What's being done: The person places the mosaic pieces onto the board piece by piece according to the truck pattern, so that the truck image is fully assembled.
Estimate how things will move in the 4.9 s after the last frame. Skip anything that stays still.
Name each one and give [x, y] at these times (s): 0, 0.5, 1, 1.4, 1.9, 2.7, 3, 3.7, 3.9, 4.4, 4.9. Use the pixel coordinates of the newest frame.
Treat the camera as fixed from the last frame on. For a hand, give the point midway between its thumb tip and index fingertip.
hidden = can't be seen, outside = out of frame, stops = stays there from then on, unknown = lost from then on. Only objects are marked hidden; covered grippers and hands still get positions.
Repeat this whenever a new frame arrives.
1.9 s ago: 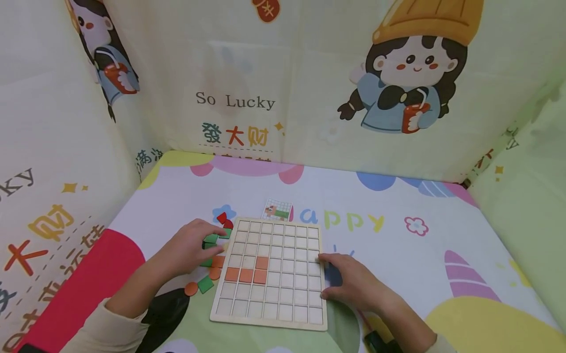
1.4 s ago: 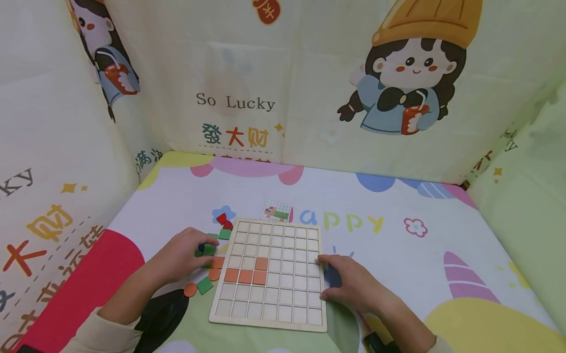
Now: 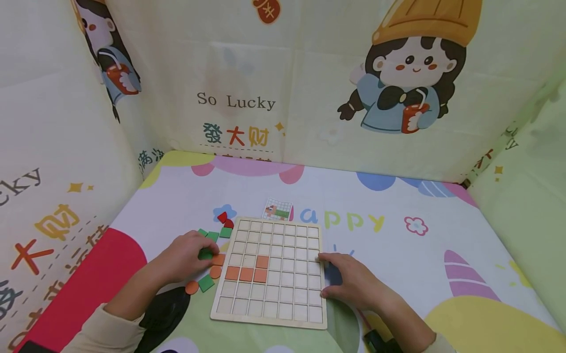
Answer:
orange square tile: [218, 260] [219, 258] [219, 257] [220, 254] [234, 248] [251, 248] [255, 249] [262, 250] stops
left hand: [213, 263] [214, 262] [214, 262] [216, 260] [230, 253] [249, 250] [253, 253] [261, 252] stops

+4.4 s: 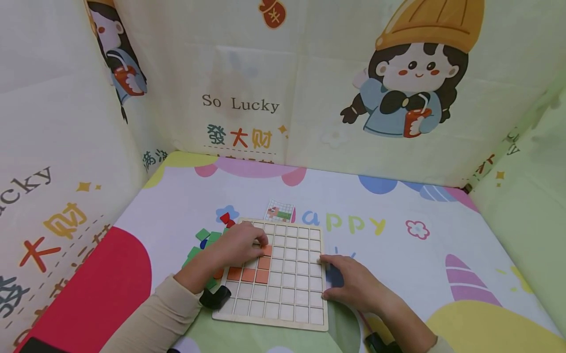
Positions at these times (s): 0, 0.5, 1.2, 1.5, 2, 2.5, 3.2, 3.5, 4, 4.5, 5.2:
red quarter-circle tile: [231, 223] [231, 223] [231, 223] [231, 223] [231, 224] [230, 224] [225, 225] [224, 224] [224, 223] [229, 228] [246, 243]
left hand: [265, 253] [265, 253] [243, 236] [234, 227] [232, 227] [230, 228] [223, 225] [221, 226] [220, 226] [227, 231] [246, 248]

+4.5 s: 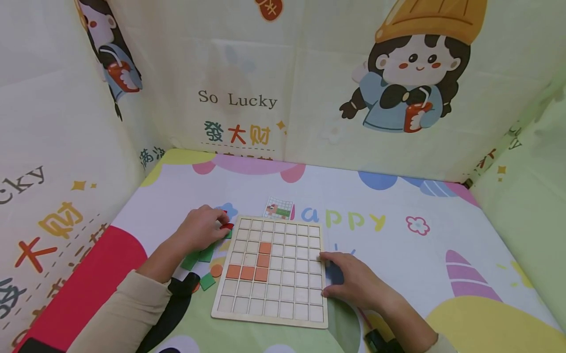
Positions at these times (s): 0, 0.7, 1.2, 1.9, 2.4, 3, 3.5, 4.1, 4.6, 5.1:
red quarter-circle tile: [227, 227] [245, 241] [250, 244] stops
left hand: [226, 230] [245, 246] [251, 249] [251, 250] [251, 252] [246, 239] [229, 220] [221, 215] [219, 216] [217, 218]

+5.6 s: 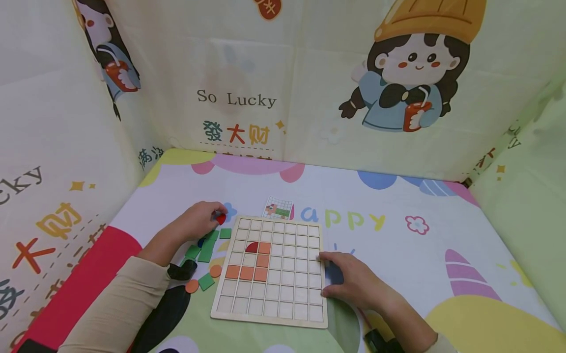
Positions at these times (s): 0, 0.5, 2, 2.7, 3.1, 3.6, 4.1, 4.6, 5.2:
red quarter-circle tile: [221, 219] [221, 218] [228, 229] [234, 248] [236, 253] [237, 257] stops
left hand: [219, 219] [218, 221] [228, 234] [234, 254] [235, 259] [237, 262] [236, 263] [235, 261] [216, 246]

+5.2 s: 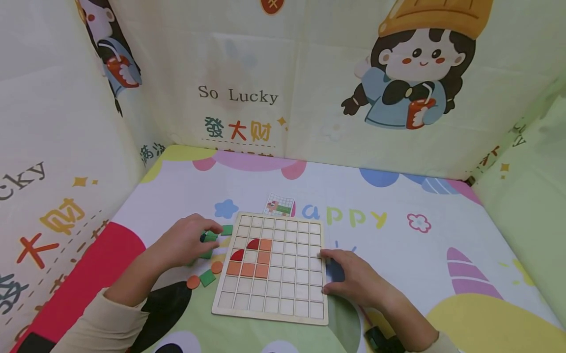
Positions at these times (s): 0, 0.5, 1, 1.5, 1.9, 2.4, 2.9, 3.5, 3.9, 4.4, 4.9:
left hand: [217, 243] [200, 244] [196, 245] [199, 245] [201, 242] [201, 243] [202, 243] [204, 236] stops

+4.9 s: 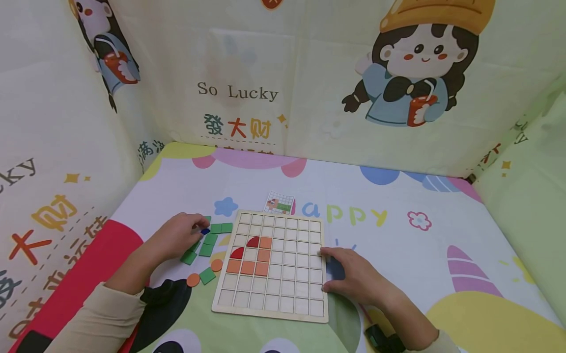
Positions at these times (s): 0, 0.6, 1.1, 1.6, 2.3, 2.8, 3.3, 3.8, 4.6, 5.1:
small blue semicircle tile: [205, 231] [204, 229] [217, 233] [237, 245] [249, 252] stops
left hand: [204, 234] [203, 235] [217, 239] [236, 250] [247, 256] [249, 257] [249, 257] [248, 257] [240, 255] [229, 250]

